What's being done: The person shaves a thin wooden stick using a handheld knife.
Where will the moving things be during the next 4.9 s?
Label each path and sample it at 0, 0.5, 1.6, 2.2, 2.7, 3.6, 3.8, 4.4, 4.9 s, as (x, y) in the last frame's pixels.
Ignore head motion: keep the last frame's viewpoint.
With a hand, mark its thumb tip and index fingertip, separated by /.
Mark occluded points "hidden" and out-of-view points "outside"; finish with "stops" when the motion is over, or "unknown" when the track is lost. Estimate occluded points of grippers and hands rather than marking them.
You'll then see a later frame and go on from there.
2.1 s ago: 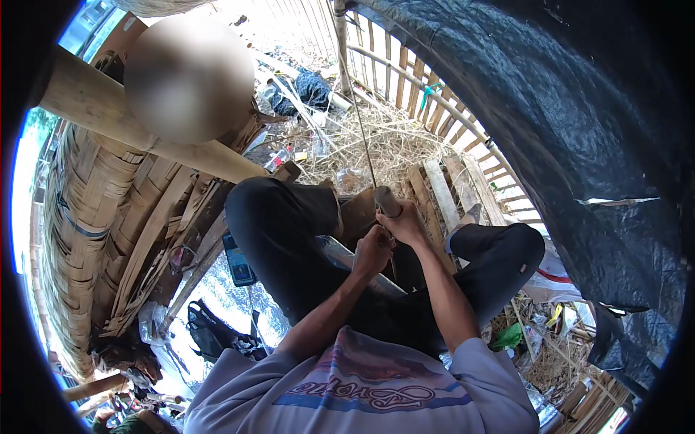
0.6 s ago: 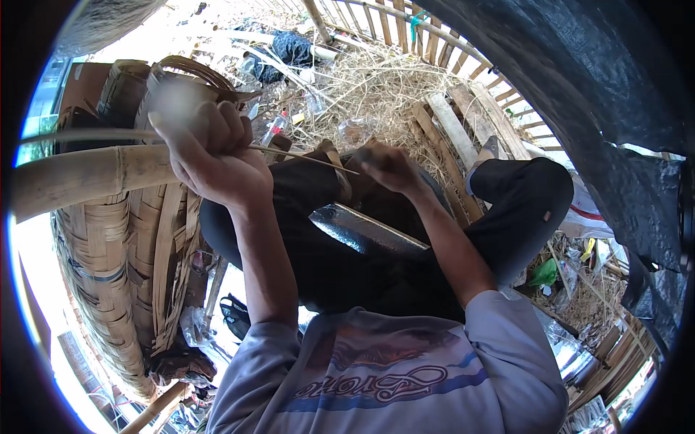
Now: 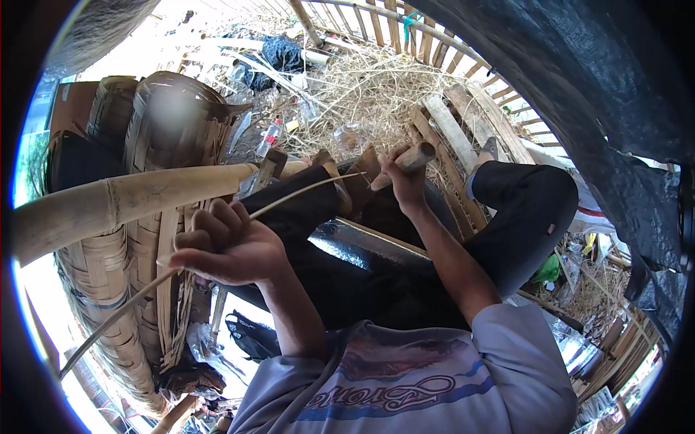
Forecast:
thin wooden stick: (258, 213) (256, 213) (270, 212) (262, 215) (247, 219) stops
left hand: (166, 267)/(208, 249) (164, 260)/(208, 254) (181, 244)/(217, 253) (174, 230)/(207, 247) (167, 228)/(198, 249) (177, 223)/(206, 244) (169, 229)/(199, 249) stops
right hand: (383, 158)/(393, 159) (377, 164)/(384, 169) (398, 153)/(402, 155) (387, 162)/(395, 161) (384, 156)/(393, 159) (384, 161)/(391, 161) (379, 159)/(388, 158) (385, 163)/(393, 161) (386, 151)/(396, 152)

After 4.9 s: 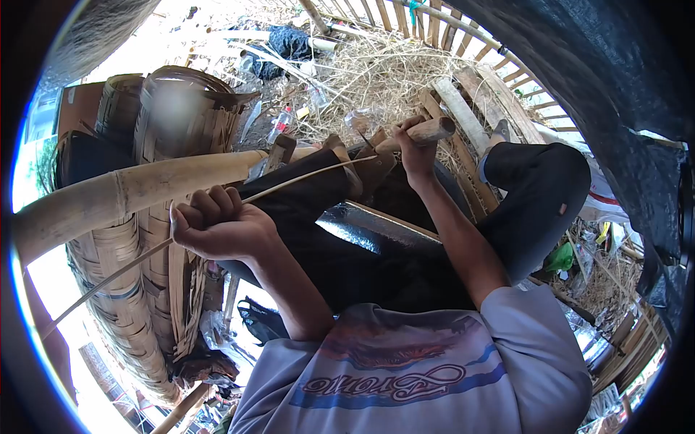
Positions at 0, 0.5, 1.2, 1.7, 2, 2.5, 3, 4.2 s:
thin wooden stick: (250, 200) (252, 200) (261, 197) (264, 197) stops

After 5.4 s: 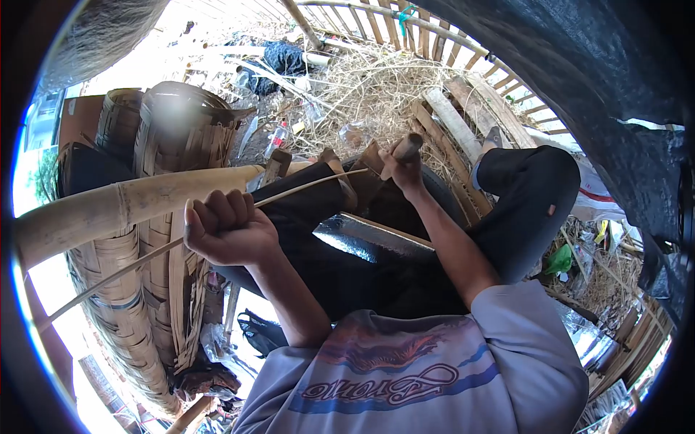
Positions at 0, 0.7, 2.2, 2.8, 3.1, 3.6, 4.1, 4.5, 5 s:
thin wooden stick: (261, 203) (247, 206) (249, 200) (251, 203) (266, 200) (266, 202) (265, 205) (267, 207) (253, 209)
wooden-handled carving knife: (397, 157) (392, 157) (395, 156) (399, 155) (399, 160) (399, 157) (407, 177) (399, 168) (417, 150)
right hand: (381, 153)/(389, 153) (380, 149)/(389, 150) (381, 151)/(390, 152) (382, 149)/(391, 151) (378, 155)/(387, 157) (383, 151)/(396, 150) (415, 161)/(428, 160) (391, 162)/(398, 164) (405, 143)/(408, 148)

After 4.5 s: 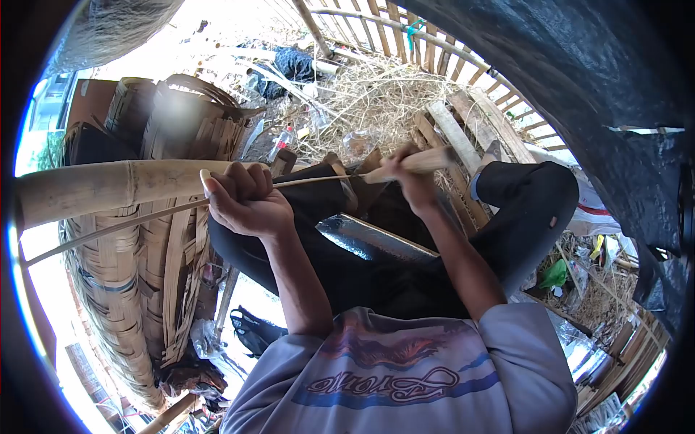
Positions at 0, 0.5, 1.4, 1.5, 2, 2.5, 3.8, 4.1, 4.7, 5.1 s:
wooden-handled carving knife: (401, 167) (418, 153) (391, 172) (390, 172) (382, 175) (389, 171) (380, 180) (387, 174) (381, 181) (380, 182)
left hand: (203, 179)/(233, 201) (203, 176)/(235, 184) (198, 198)/(236, 161) (197, 198)/(236, 162) (195, 201)/(237, 165) stops
right hand: (393, 161)/(400, 163) (408, 146)/(410, 152) (374, 168)/(381, 167) (371, 169)/(379, 167) (362, 175)/(372, 172) (374, 164)/(383, 163) (362, 177)/(371, 177) (368, 173)/(377, 173) (364, 179)/(372, 180) (364, 178)/(371, 180)

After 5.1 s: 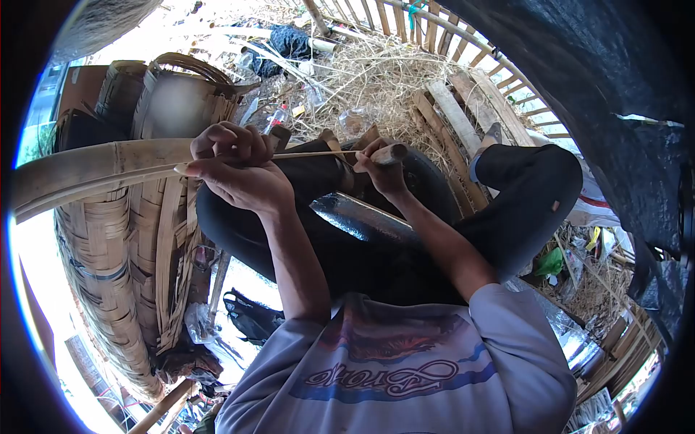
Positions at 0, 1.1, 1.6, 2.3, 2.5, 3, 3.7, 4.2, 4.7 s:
thin wooden stick: (277, 156) hidden (281, 155) (272, 156) (274, 153) (277, 165) (267, 172) (269, 172) (272, 172)
wooden-handled carving knife: (378, 158) (383, 157) (375, 159) (378, 155) (416, 127) (408, 141) (393, 155) (394, 159) (399, 159)
right hand: (361, 155)/(369, 157) (363, 154)/(371, 155) (353, 159)/(362, 160) (368, 161)/(374, 159) (403, 142)/(409, 141) (397, 134)/(401, 135) (384, 151)/(387, 151) stops

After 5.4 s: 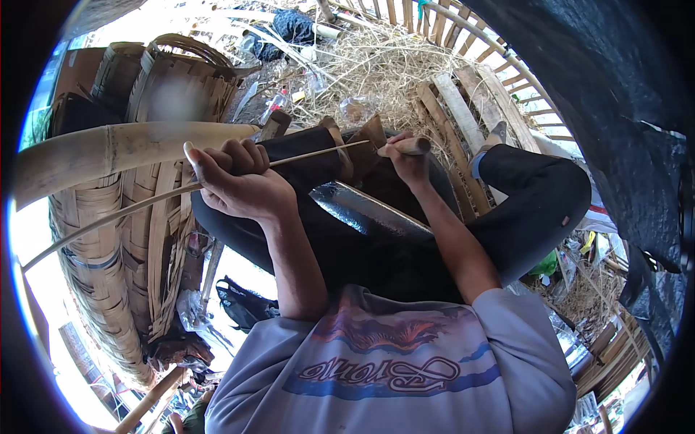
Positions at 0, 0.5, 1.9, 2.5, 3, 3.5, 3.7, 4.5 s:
thin wooden stick: (275, 163) (276, 161) (277, 151) (275, 151) (263, 152) (264, 151) (266, 150) (269, 148)
wooden-handled carving knife: (401, 149) (410, 137) (415, 174) (416, 170) (409, 166) (403, 186) (403, 175) (400, 157)
left hand: (191, 149)/(225, 179) (193, 148)/(228, 178) (189, 149)/(227, 174) (188, 150)/(226, 175) (179, 148)/(218, 167) (178, 150)/(220, 167) stops
right hand: (391, 140)/(395, 139) (402, 131)/(405, 130) (413, 175)/(423, 167) (419, 166)/(427, 161) (399, 169)/(406, 159) (410, 186)/(417, 179) (386, 177)/(390, 169) (390, 158)/(394, 151)

